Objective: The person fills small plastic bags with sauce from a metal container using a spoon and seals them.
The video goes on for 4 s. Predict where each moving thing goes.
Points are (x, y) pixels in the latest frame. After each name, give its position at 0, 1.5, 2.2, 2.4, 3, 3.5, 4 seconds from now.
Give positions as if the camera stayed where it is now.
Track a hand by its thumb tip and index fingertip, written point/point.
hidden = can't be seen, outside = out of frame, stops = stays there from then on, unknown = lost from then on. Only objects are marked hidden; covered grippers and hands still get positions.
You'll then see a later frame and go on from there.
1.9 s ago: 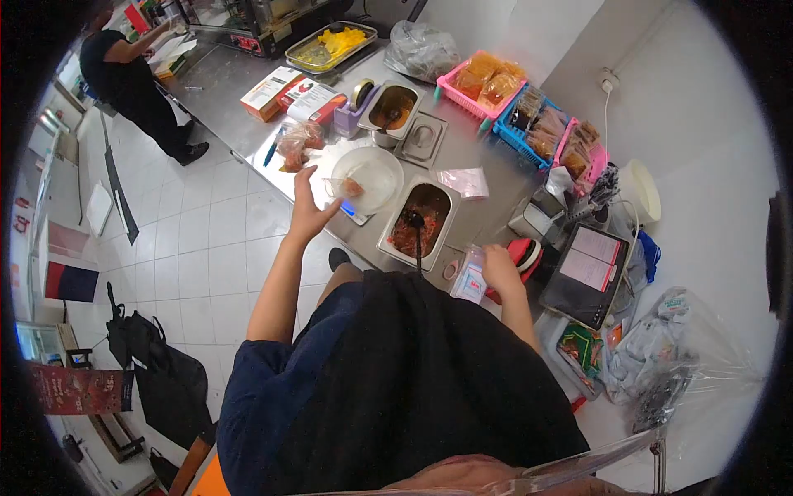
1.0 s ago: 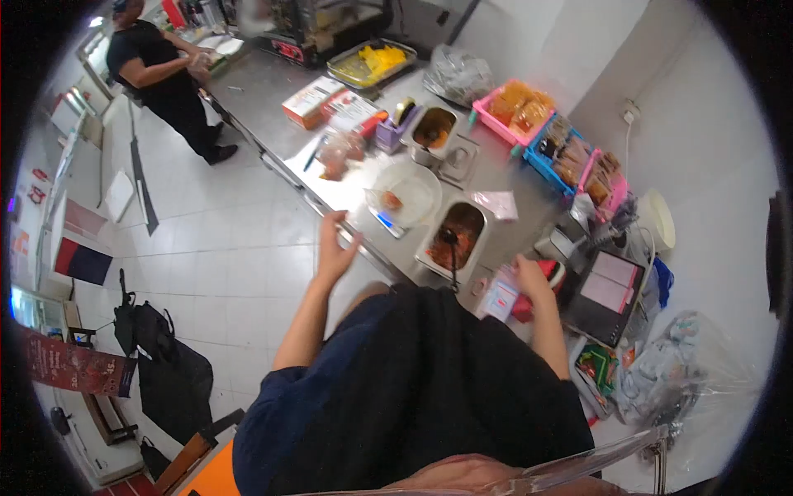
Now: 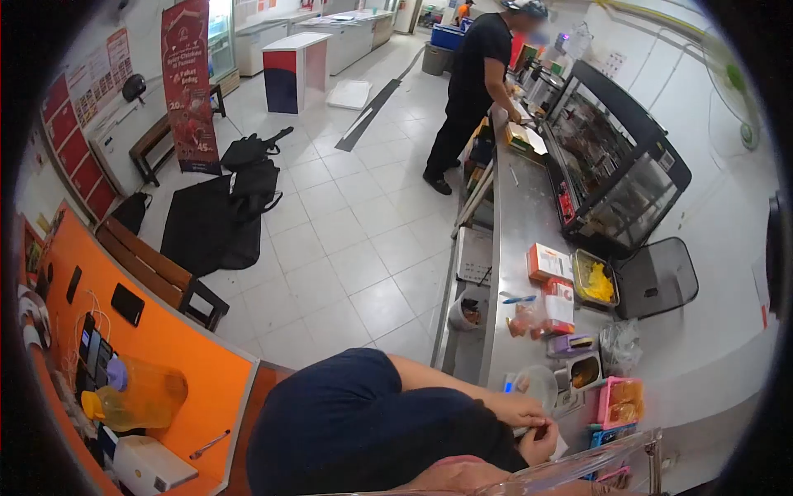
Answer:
black ladle: (515, 450) (515, 450) (515, 450) (515, 450) (515, 450) (539, 458) (523, 458)
small clear sauce bag: hidden hidden hidden hidden (525, 415) (508, 442) (506, 442)
left hand: (538, 427)/(532, 425) (537, 406)/(534, 401) (526, 442)/(528, 431) (528, 446)/(559, 435) (518, 435)/(538, 409) (497, 456)/(524, 436) (494, 456)/(521, 434)
right hand: (536, 423)/(536, 423) (541, 406)/(542, 410) (534, 434)/(543, 427) (530, 446)/(541, 440) (518, 479)/(534, 456) (550, 461)/(554, 458) (536, 460)/(534, 459)

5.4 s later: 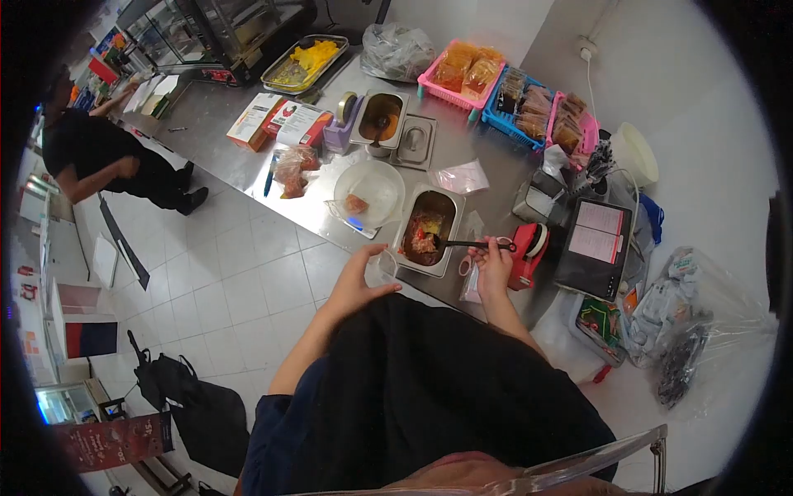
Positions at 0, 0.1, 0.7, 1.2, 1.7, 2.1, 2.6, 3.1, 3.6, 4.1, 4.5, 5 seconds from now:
black ladle: (468, 244) (471, 241) (488, 204) (451, 196) (459, 201) (470, 195) (481, 225) (432, 255) stops
small clear sauce bag: (353, 205) (353, 205) (353, 205) (353, 205) (353, 205) (353, 205) (353, 205) (353, 205) (359, 201) (300, 173) stops
small clear sauce bag: (382, 267) (380, 261) (414, 225) (418, 221) (420, 221) (416, 222) (368, 185) (389, 188) (389, 188) (389, 188) (393, 181) (338, 170)
left hand: (397, 288)/(383, 246) (397, 282)/(381, 242) (424, 240)/(414, 205) (428, 236)/(414, 203) (430, 233)/(413, 202) (431, 233)/(412, 202) (387, 191)/(364, 169) (348, 222)/(336, 180) (345, 204)/(345, 200) (293, 163)/(291, 163) (395, 190)/(387, 161) (358, 171)/(337, 155)
right hand: (494, 238)/(486, 238) (498, 238)/(489, 237) (525, 181)/(514, 181) (451, 185)/(457, 184) (459, 193)/(464, 191) (481, 182)/(481, 184) (509, 224)/(499, 223) (475, 250)/(472, 240) (471, 248)/(469, 238) (479, 254)/(475, 246) (488, 266)/(486, 258) (484, 267)/(489, 259)

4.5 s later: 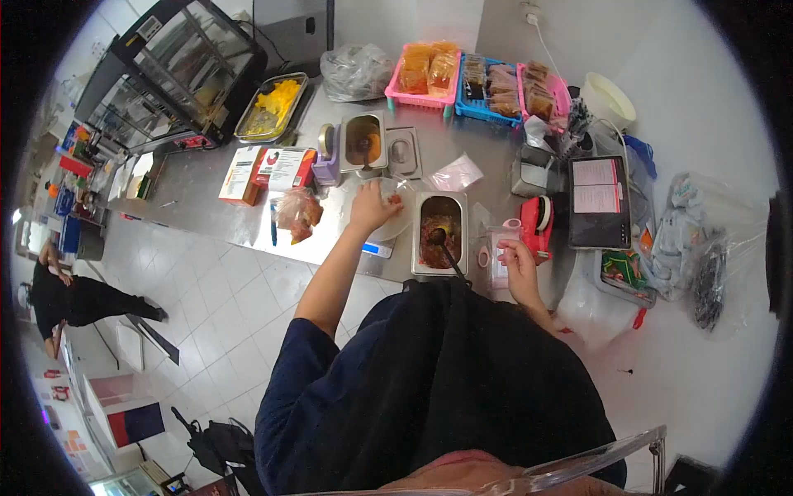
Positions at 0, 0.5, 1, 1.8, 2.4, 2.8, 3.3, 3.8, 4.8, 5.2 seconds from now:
black ladle: (450, 257) (450, 257) (450, 257) (450, 257) (450, 257) (450, 257) (450, 257) (450, 257) (458, 237) (454, 261)
small clear sauce bag: (393, 198) (337, 203) (298, 208) (317, 217) stops
small clear sauce bag: hidden (506, 241) (481, 204) (398, 270) (395, 268) (401, 282) (399, 265) (399, 278) (420, 296) (419, 298)
left hand: (397, 206)/(381, 181) (357, 198)/(334, 189) (336, 211)/(318, 207) (401, 269)/(379, 256) (397, 277)/(393, 273) (400, 283)/(395, 278) (413, 285)/(405, 291) (425, 286)/(396, 261) (436, 307)/(415, 263) (435, 307)/(416, 263)
right hand: (505, 251)/(501, 245) (501, 253)/(504, 244) (489, 210)/(490, 205) (419, 260)/(422, 255) (403, 273)/(408, 267) (405, 280)/(407, 275) (418, 281)/(401, 267) (480, 256)/(462, 247) (465, 241)/(462, 236) (477, 281)/(467, 275)

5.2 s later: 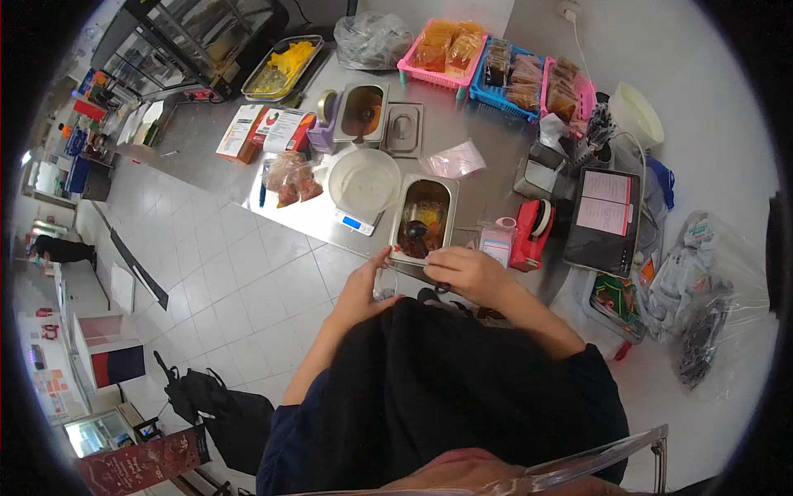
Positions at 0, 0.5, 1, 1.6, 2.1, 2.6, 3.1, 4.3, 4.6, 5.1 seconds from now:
black ladle: (426, 254) (438, 246) (435, 214) (430, 220) (435, 241) (463, 232) (462, 239) (367, 315) (356, 316) (476, 220)
small clear sauce bag: (385, 285) (385, 285) (385, 285) (385, 287) (386, 288) (380, 280) (365, 254) (418, 225) (416, 220) (411, 219)
left hand: (401, 298)/(388, 248) (398, 298)/(388, 248) (399, 299)/(389, 249) (401, 301)/(390, 249) (400, 302)/(392, 252) (398, 296)/(385, 253) (389, 268)/(370, 233) (436, 244)/(418, 205) (436, 238)/(415, 202) (433, 231)/(413, 201)
right hand: (444, 282)/(434, 273) (449, 269)/(439, 261) (443, 209)/(443, 212) (428, 212)/(431, 212) (436, 240)/(434, 240) (491, 220)/(487, 221) (484, 222)/(482, 223) (453, 193)/(457, 187) (465, 188)/(469, 181) (543, 177)/(535, 177)

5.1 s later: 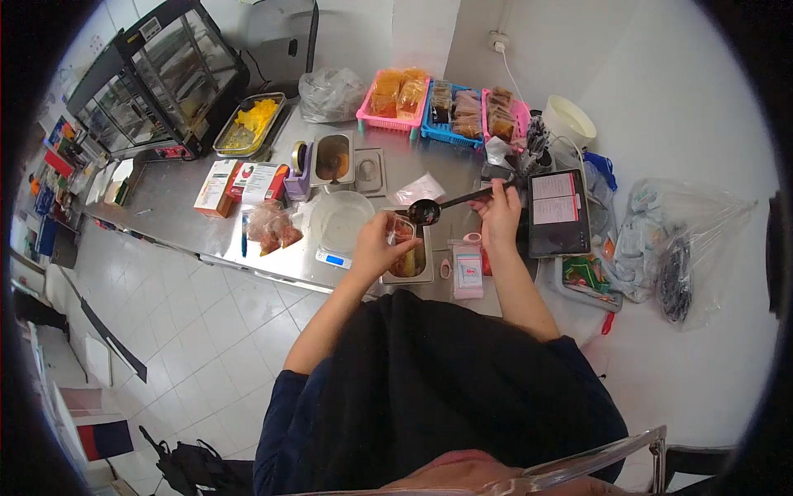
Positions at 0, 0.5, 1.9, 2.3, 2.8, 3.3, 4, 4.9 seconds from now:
black ladle: (462, 198) (457, 232) (431, 245) (431, 245) (431, 245) (431, 245) (431, 245) (416, 240)
small clear sauce bag: (399, 232) (367, 222) (327, 239) stops
small clear sauce bag: hidden hidden (467, 261) (456, 249) (390, 272) (377, 270) (369, 254) (394, 294)
left hand: (417, 243)/(396, 221) (390, 224)/(373, 210) (302, 280)/(291, 272) (374, 273)/(385, 257) (384, 279)/(395, 277) (381, 274)/(370, 268) (387, 283)/(378, 277) (408, 305)/(388, 272)
right hand: (498, 180)/(491, 182) (470, 225)/(463, 223) (466, 246)/(467, 244) (448, 235)/(453, 229) (402, 270)/(394, 255) (388, 275)/(390, 273) (388, 279)/(384, 264) (420, 254)/(416, 248)

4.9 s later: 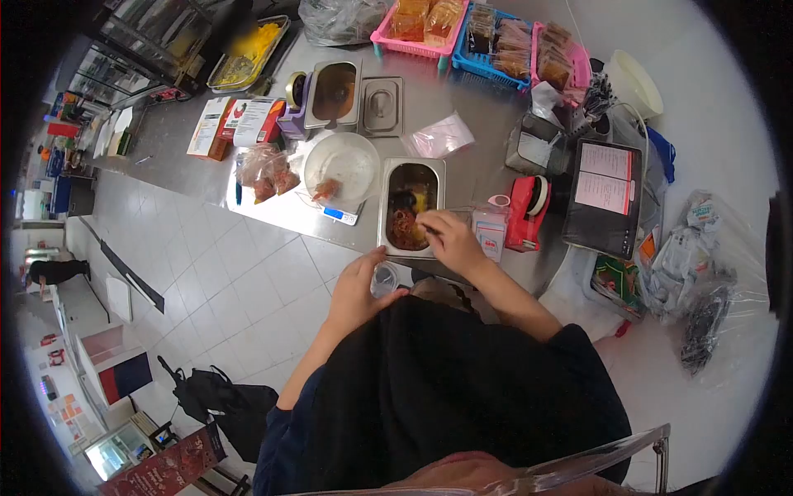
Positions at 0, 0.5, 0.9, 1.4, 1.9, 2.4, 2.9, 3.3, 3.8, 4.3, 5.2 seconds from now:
black ladle: (420, 221) (424, 243) (446, 224) (465, 200) (445, 235) (399, 322) (497, 213) (492, 213) (407, 300) (419, 297) (425, 286)
small clear sauce bag: (388, 279) (384, 280) (376, 278) (373, 239) (392, 223) (390, 218) (394, 208) (396, 200) (387, 205) stops
left hand: (403, 292)/(383, 252) (400, 295)/(383, 256) (396, 291)/(377, 255) (404, 259)/(368, 203) (422, 246)/(382, 181) (420, 234)/(379, 174) (420, 229)/(385, 170) (423, 225)/(388, 166) (418, 220)/(380, 161) (420, 218)/(380, 159) (418, 218)/(377, 156)
right hand: (428, 230)/(424, 221) (428, 245)/(427, 244) (474, 212)/(470, 214) (513, 191)/(506, 192) (465, 207)/(466, 195) (427, 289)/(423, 285) (546, 201)/(536, 198) (539, 202)/(528, 198) (444, 285)/(442, 284) (445, 282)/(450, 282) (449, 272)/(451, 266)

